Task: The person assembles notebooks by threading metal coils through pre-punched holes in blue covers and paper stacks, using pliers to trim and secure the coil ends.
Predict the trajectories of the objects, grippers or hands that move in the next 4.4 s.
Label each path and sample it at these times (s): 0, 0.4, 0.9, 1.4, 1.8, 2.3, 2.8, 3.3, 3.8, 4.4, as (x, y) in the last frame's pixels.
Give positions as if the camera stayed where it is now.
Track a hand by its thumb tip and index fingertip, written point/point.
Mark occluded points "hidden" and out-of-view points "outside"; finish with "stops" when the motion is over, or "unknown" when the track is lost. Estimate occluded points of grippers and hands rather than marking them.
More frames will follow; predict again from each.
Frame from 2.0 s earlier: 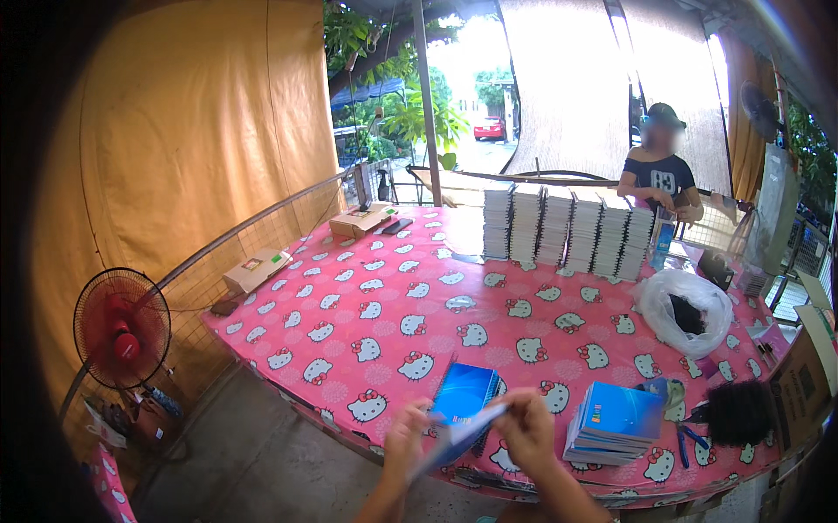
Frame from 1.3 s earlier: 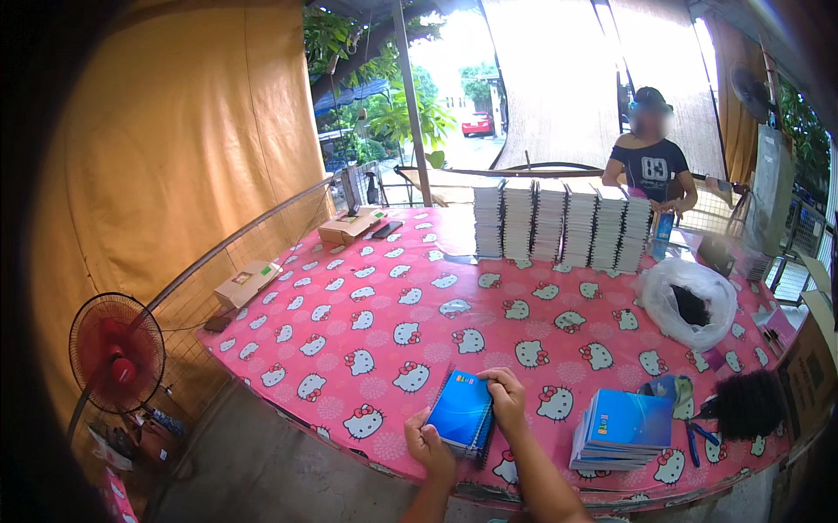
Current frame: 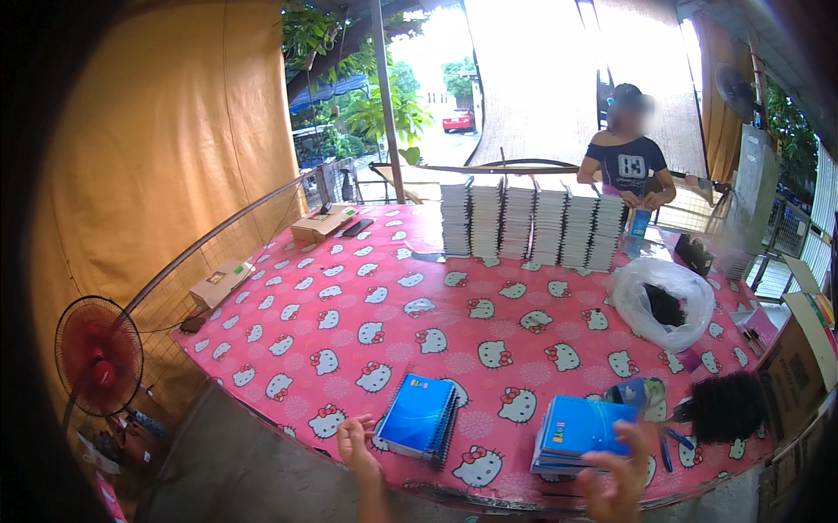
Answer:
blue pocket notebook: (589, 426) (589, 426) (589, 426) (577, 422) (599, 406) (625, 419) (617, 420) stops
blue camouflage slipper: (639, 397) (639, 397) (639, 397) (639, 397) (639, 397) (639, 397) (639, 397) (629, 396) (623, 395) (632, 363)
black spiral coil: hidden hidden hidden hidden (707, 389) (678, 400) (651, 412) (644, 414) (688, 415) (629, 404)
left hand: (350, 421)/(359, 419) (350, 404)/(330, 382) (599, 402)/(597, 386) (594, 400)/(591, 392) (599, 387)/(596, 377) (630, 417)/(623, 408) (620, 424)/(621, 407) (622, 424)/(619, 409) (619, 417)/(619, 397) (618, 414)/(608, 388)
right hand: (579, 472)/(590, 453) (722, 387)/(733, 379) (723, 391)/(729, 392) (735, 381)/(743, 377) (716, 380)/(716, 368) (667, 411)/(668, 394) (654, 416)/(660, 404) (647, 419)/(654, 402) (646, 410)/(646, 383) (649, 385)/(641, 366)

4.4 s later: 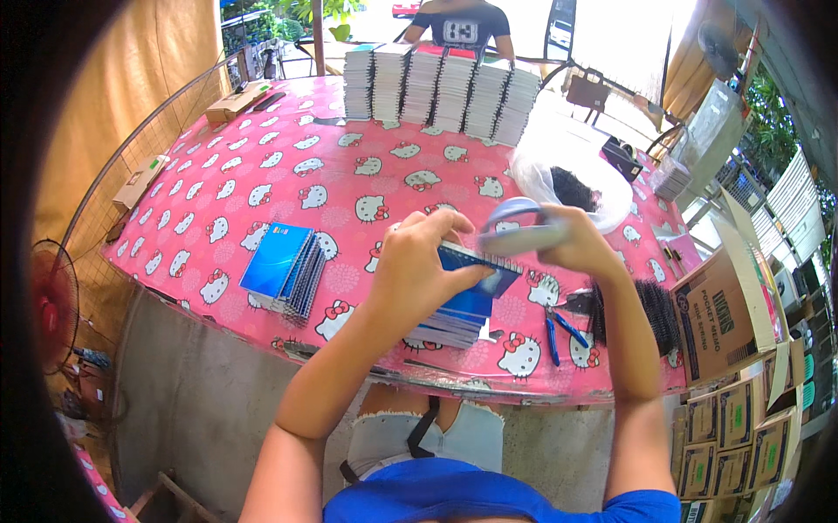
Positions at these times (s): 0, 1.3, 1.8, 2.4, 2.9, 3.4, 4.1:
blue pocket notebook: (471, 271) (464, 266) (455, 270) (456, 282) (275, 255) (281, 258) (281, 258)
blue pocket notebook: (465, 302) (465, 302) (465, 302) (465, 302) (465, 302) (465, 302) (473, 267)
blue camouflage slipper: (521, 228) (519, 259) stops
blue-handled pliers: (559, 329) (559, 329) (556, 337) (495, 356) (533, 339) (544, 341) (544, 341)
black spiral coil: (492, 260) (476, 246) (482, 279) (486, 292) hidden hidden hidden
left hand: (479, 269)/(465, 235) (433, 242)/(420, 213) (469, 319)/(457, 310) (458, 325)/(454, 321) (241, 263)/(240, 271) (430, 235)/(439, 197) (483, 267)/(484, 252)
right hand: (537, 255)/(529, 231) (515, 286)/(534, 263) (545, 339)/(553, 323) (507, 358)/(480, 355) (544, 326)/(561, 315) (634, 279)/(639, 279) (654, 276)/(655, 257)

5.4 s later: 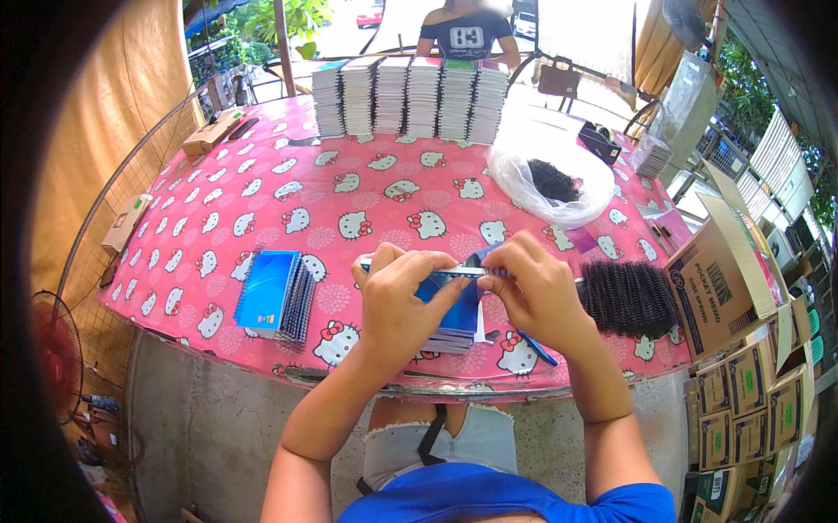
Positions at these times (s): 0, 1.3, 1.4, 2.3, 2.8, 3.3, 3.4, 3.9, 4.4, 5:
blue pocket notebook: (445, 284) (461, 282) (457, 283) (425, 232) (431, 280) (432, 285) (421, 287) (267, 303) (272, 287) (262, 287)
blue camouflage slipper: (484, 259) (492, 221) (545, 209) (504, 269) stops
blue-handled pliers: (537, 348) (537, 348) (537, 348) (538, 335) (486, 346) (468, 360) (466, 361) (542, 341) stops
black spiral coil: (481, 272) (488, 271) (495, 264) (461, 218) (463, 280) (459, 290) (444, 283) hidden hidden hidden
left hand: (460, 281)/(449, 267) (457, 274)/(447, 232) (439, 268)/(430, 224) (433, 291)/(434, 284) (448, 319)/(443, 305) (434, 327)/(434, 317) (406, 321)/(403, 309) (280, 264)/(285, 244) (224, 310)/(242, 294) (213, 314)/(238, 296)
right hand: (483, 281)/(492, 265) (518, 233)/(512, 205) (514, 235)/(510, 202) (531, 324)/(545, 294) (491, 367)/(500, 323) (494, 358)/(468, 351) (487, 368)/(469, 349) (412, 418)/(402, 391) (308, 227)/(297, 242) (300, 230)/(303, 221)

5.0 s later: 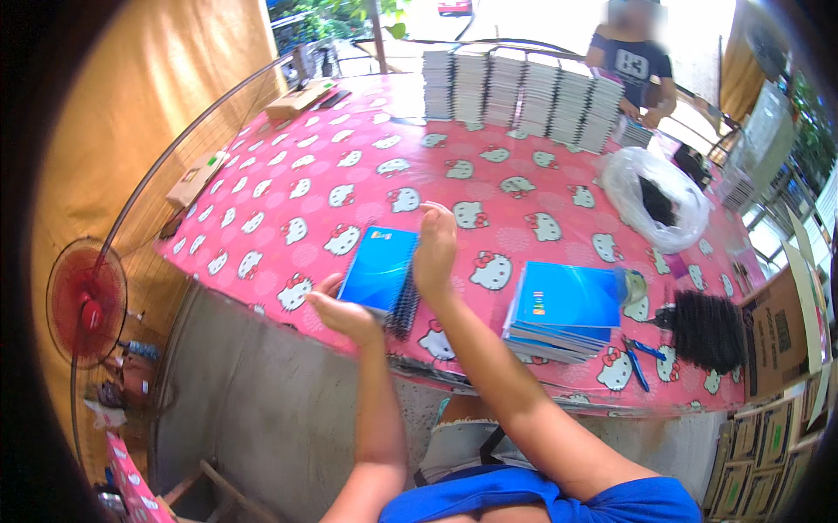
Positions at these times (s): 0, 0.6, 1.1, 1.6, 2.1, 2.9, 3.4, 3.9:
blue pocket notebook: (568, 295) (554, 302) (599, 304) (601, 306) (593, 304) (603, 307) (585, 306) (582, 305)
blue camouflage slipper: (630, 286) (630, 286) (630, 286) (630, 286) (630, 286) (695, 255) (607, 252) (610, 232)
black spiral coil: hidden (666, 300) (653, 300) (650, 304) (617, 298) (654, 316) (589, 292) (583, 284)
left hand: (305, 294)/(334, 276) (575, 278)/(564, 267) (596, 294)/(597, 280) (608, 302)/(598, 288) (600, 301)/(600, 278) (607, 309)/(603, 283) (563, 296)/(548, 265) (540, 291)/(524, 254)
right hand: (423, 216)/(424, 206) (657, 303)/(664, 306) (649, 306)/(653, 285) (637, 309)/(642, 291) (621, 307)/(630, 287) (643, 282)/(645, 255) (624, 275)/(617, 242) (610, 255)/(609, 231)

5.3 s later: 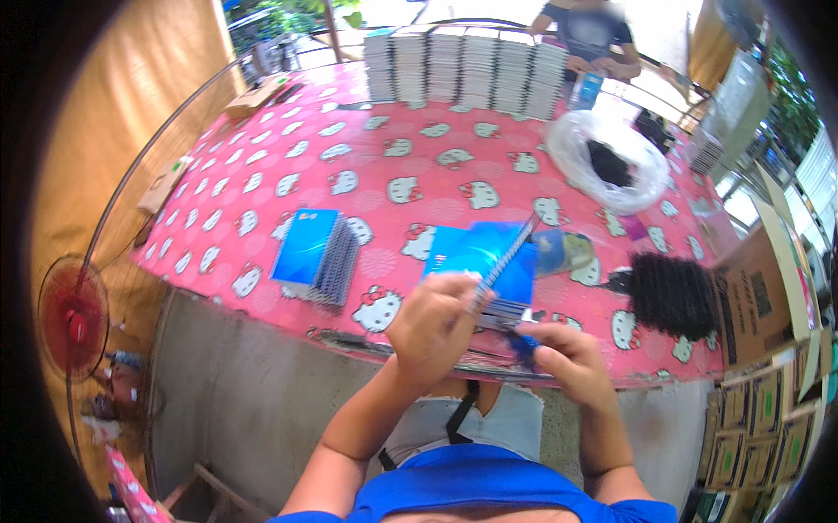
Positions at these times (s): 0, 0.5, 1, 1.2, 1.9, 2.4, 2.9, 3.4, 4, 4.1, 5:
blue pocket notebook: (487, 265) (307, 242) stops
blue pocket notebook: (448, 254) (448, 254) (448, 254) (448, 254) (448, 254) (448, 254) (448, 254) (448, 254) (448, 254) (448, 254) (489, 274)
blue-handled pliers: (522, 345) (584, 307) (595, 317) stops
left hand: (482, 296)/(461, 306) (273, 249)/(271, 252) (249, 265)/(248, 261) (249, 275)/(242, 276) (237, 328)/(245, 332) (259, 330)/(268, 338) (286, 345)/(292, 357) (284, 349)/(289, 358) (401, 390)/(400, 376) (423, 395)/(429, 379) (510, 238)/(509, 218)
right hand: (534, 354)/(524, 335) (578, 315)/(596, 297) (647, 347)/(665, 333) (693, 403)/(705, 394) (576, 369)/(558, 370) (618, 413)/(588, 376) (630, 390)/(611, 358) (635, 396)/(622, 356) (586, 414)/(589, 392) (618, 390)/(623, 361) (643, 256)/(653, 258)

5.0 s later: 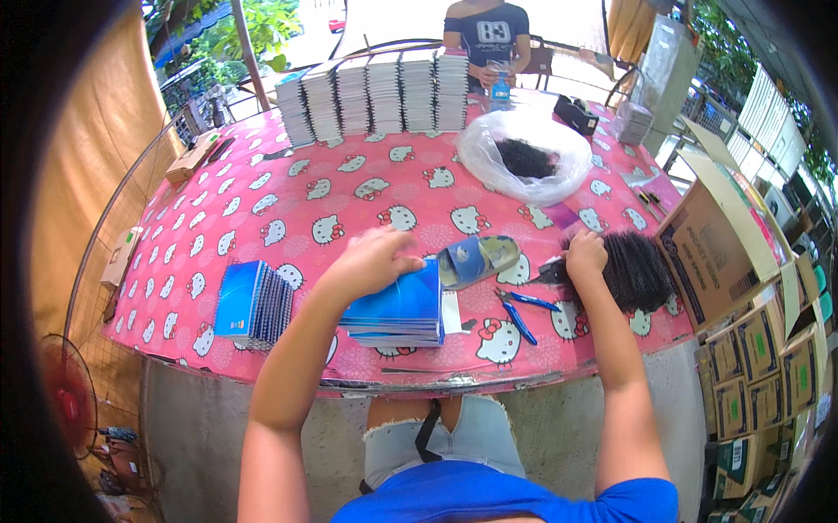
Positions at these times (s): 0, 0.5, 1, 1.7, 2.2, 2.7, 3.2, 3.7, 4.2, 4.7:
blue pocket notebook: (395, 298) (411, 274) (408, 273) (411, 273) (403, 275) (412, 279) (417, 277) (405, 267) (411, 274) (381, 258)
blue camouflage slipper: (478, 260) (478, 260) (478, 260) (478, 260) (478, 260) (479, 252) (526, 201) (398, 212) (474, 262) (447, 266)
black spiral coil: hidden (586, 242) (487, 255) (454, 257) (440, 259) (490, 282) (459, 271) (398, 251) (405, 257) (396, 260)
left hand: (409, 259)/(406, 240) (424, 259)/(419, 247) (423, 271)/(418, 255) (423, 271)/(414, 250) (423, 271)/(407, 257) (420, 277)/(400, 254) (418, 274)/(399, 254) (365, 265)/(346, 237) (365, 273)/(351, 246) (391, 305)/(373, 295)
right hand: (571, 240)/(583, 238) (586, 233)/(589, 228) (473, 261)/(469, 242) (449, 263)/(451, 250) (435, 262)/(446, 250) (498, 270)/(503, 248) (487, 241)/(474, 211) (450, 229)/(435, 200) (506, 263)/(504, 238) (504, 324)/(516, 298)

